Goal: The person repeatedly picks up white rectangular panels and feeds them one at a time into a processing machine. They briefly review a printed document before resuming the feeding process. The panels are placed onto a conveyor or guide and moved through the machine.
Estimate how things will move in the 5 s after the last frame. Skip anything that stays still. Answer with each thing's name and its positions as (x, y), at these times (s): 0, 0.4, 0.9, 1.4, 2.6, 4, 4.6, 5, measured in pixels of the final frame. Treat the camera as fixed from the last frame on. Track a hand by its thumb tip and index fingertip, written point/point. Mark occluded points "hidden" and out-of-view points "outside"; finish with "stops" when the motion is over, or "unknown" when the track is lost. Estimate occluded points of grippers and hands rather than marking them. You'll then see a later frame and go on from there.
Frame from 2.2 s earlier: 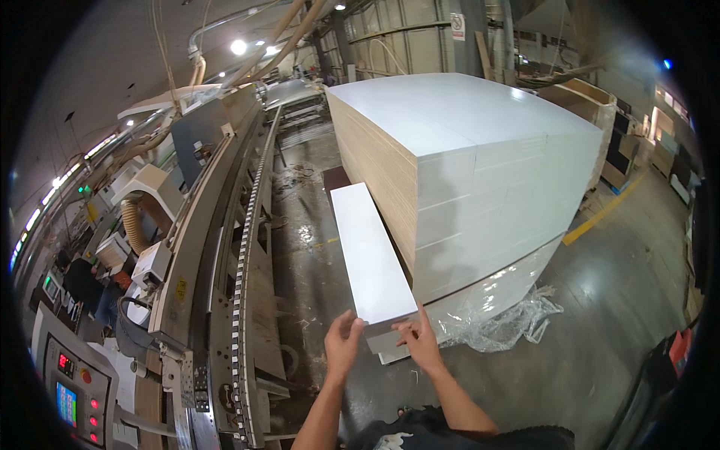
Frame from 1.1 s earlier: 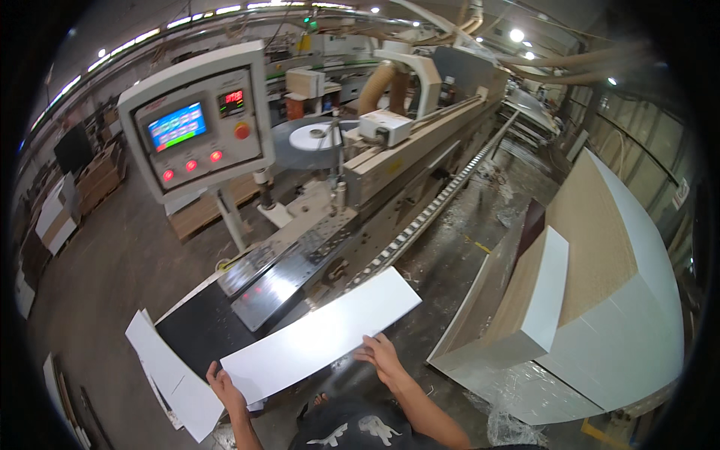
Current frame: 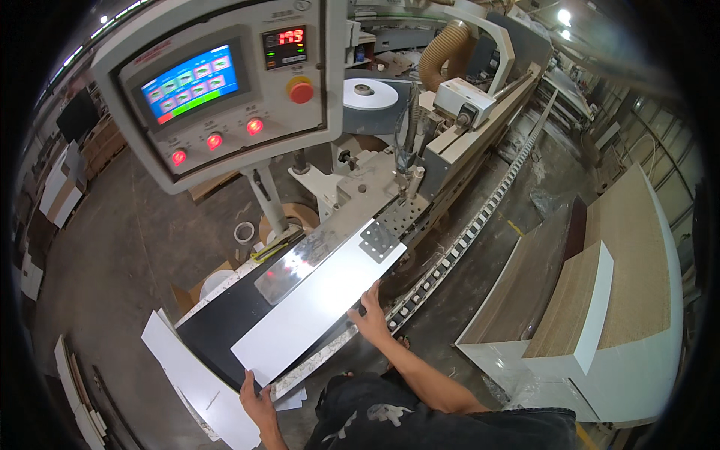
white rectangular panel: (318, 301) (336, 285) (380, 254) (428, 221) hidden hidden hidden hidden
white rectangular panel: (597, 306) (597, 306) (597, 306) (597, 306) (593, 313) (312, 334) (315, 303) (349, 277)
left hand: (271, 391)/(250, 372) (285, 373)/(274, 358) (328, 325)/(319, 313) (350, 299)/(344, 283) (564, 343)/(555, 332) (238, 376)/(231, 370) (266, 390)/(249, 374) (289, 369)/(280, 356)
right hand: (348, 311)/(362, 293) (371, 293)/(381, 269) (408, 247)/(416, 228) (403, 250)/(380, 255) (565, 369)/(573, 366) (345, 329)/(361, 315) (341, 314)/(353, 301) (374, 286)/(381, 266)

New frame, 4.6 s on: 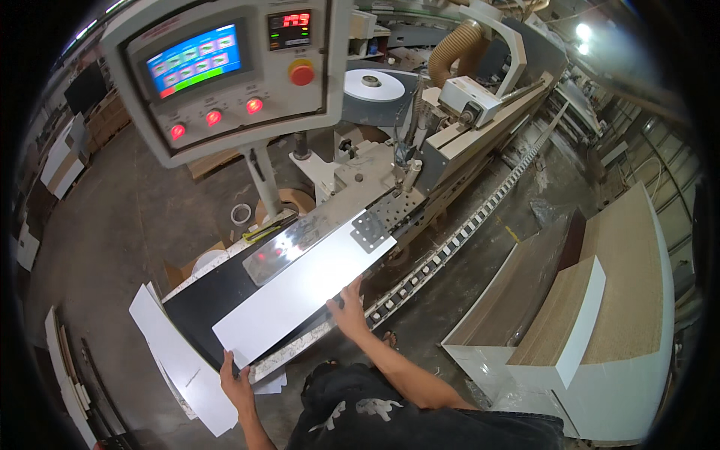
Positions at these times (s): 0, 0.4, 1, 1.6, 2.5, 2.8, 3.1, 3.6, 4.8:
white rectangular panel: (302, 288) (337, 265) (363, 246) (437, 201) hidden hidden hidden hidden hidden
white rectangular panel: (584, 319) (584, 319) (584, 319) (584, 319) (584, 319) (577, 321) (565, 325) (429, 370) (314, 282)
left hand: (247, 372)/(231, 354) (271, 352)/(263, 339) (337, 295)/(330, 283) (530, 448)/outside (542, 439)/(546, 429) (547, 353)/(538, 339) (527, 352)/(521, 340) (306, 374)/(300, 361) (262, 365)/(242, 349)
right hand: (327, 301)/(341, 290) (362, 276)/(371, 256) (401, 257)/(382, 256) (429, 255)/(415, 253) (497, 377)/(492, 372) (544, 384)/(554, 375) (519, 394)/(532, 381) (494, 368)/(488, 367) (348, 292)/(358, 274)

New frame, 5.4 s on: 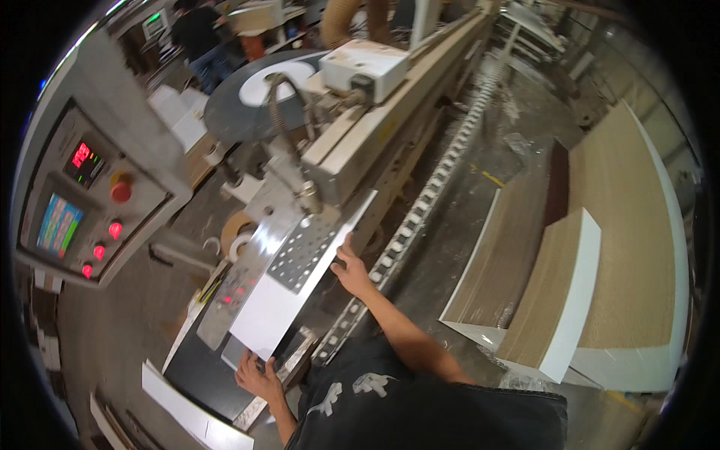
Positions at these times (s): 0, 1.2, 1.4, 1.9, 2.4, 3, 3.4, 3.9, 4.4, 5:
white rectangular panel: (298, 287) (406, 165) (406, 165) hidden hidden hidden hidden hidden hidden hidden
white rectangular panel: (577, 295) (577, 295) (577, 295) (570, 300) (561, 307) (457, 337) (306, 362) (264, 330) (269, 317) (294, 289)
left hand: (271, 357)/(257, 357) (359, 369)/(360, 356) (424, 375)/(426, 361) (532, 353)/(525, 337) (515, 365)/(509, 346) (354, 364)/(352, 360) (230, 404)/(237, 400) (238, 391)/(216, 383) (256, 401)/(228, 386) (281, 349)/(265, 340)
right hand: (332, 264)/(338, 244) (459, 343)/(443, 332) (510, 370)/(511, 362) (527, 377)/(547, 371) (501, 393)/(528, 381) (491, 371)/(485, 356) (346, 356)/(346, 355) (293, 328)/(311, 298) (310, 320)/(316, 298) (344, 250)/(345, 224)

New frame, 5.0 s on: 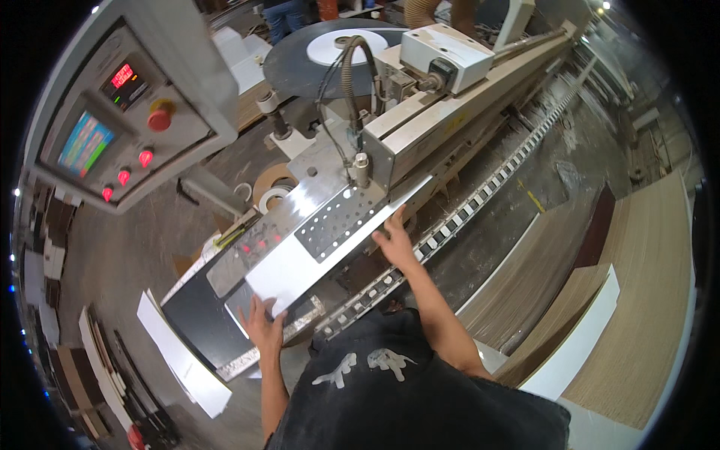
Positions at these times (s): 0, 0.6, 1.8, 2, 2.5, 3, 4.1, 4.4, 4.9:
white rectangular panel: (315, 259) (392, 209) hidden hidden hidden hidden hidden hidden hidden
white rectangular panel: (581, 335) (581, 335) (553, 339) (527, 355) (377, 368) (271, 321) (297, 272) (317, 256) (362, 228)
left hand: (285, 313)/(272, 301) (302, 321)/(297, 310) (499, 395)/(490, 398) (456, 401)/(444, 404) (284, 410)/(280, 400) (229, 376)/(227, 369) (252, 348)/(235, 336) (275, 323)/(257, 316) (322, 285)/(307, 273)
right hand: (376, 233)/(383, 206) (372, 243)/(350, 240) (445, 430)/(453, 418) (464, 428)/(467, 414) (434, 380)/(431, 371) (308, 313)/(315, 307) (322, 282)/(363, 247) (346, 251)/(386, 218) (351, 251)/(328, 256)

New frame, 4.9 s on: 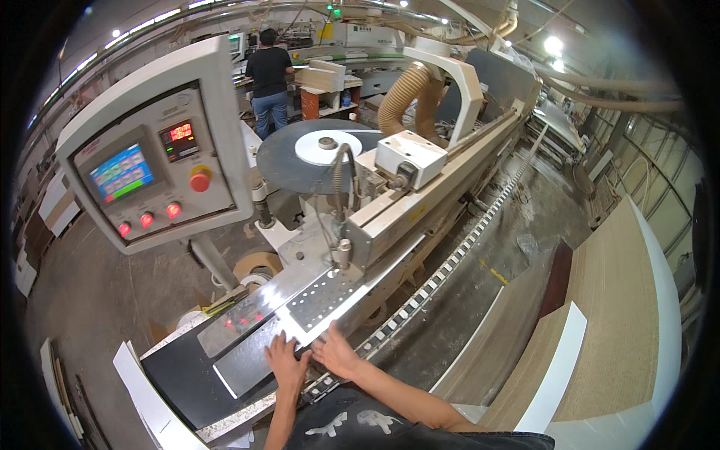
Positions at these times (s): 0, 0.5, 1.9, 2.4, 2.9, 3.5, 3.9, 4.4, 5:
white rectangular panel: (343, 304) (398, 262) hidden hidden hidden hidden hidden hidden hidden
white rectangular panel: (559, 368) (559, 368) (474, 396) (286, 406) (260, 362) (273, 344) (298, 329) (350, 299) (406, 260)
left hand: (307, 355)/(293, 344) (338, 385)/(341, 378) (386, 423)/(387, 412) (200, 424)/(200, 420) (214, 409)/(194, 390) (232, 418)/(212, 395) (262, 389)/(247, 370) (308, 355)/(298, 336) (359, 393)/(363, 380)
right hand: (335, 322)/(312, 329) (392, 338)/(375, 335) (472, 449)/(473, 438) (330, 412)/(332, 409) (282, 371)/(306, 346) (291, 364)/(326, 335) (323, 331)/(357, 303) (325, 332)/(312, 336) (393, 355)/(385, 346)

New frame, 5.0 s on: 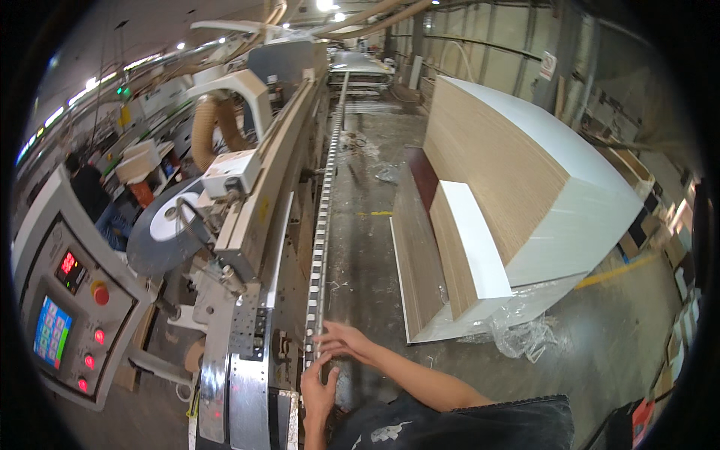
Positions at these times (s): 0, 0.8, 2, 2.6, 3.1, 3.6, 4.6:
white rectangular panel: (475, 237) (474, 243) (281, 433) (243, 413) (244, 371) (257, 333) (298, 237)
left hand: (335, 370)/(328, 358) (470, 299)/(456, 295) outside outside outside (274, 408)/(260, 406) (337, 364)/(336, 356)
right hand: (331, 323)/(324, 324) (489, 305)/(497, 296) (302, 399)/(305, 385) (278, 405)/(281, 362) (277, 375)/(281, 334) (271, 324)/(287, 304) (398, 323)/(389, 323)

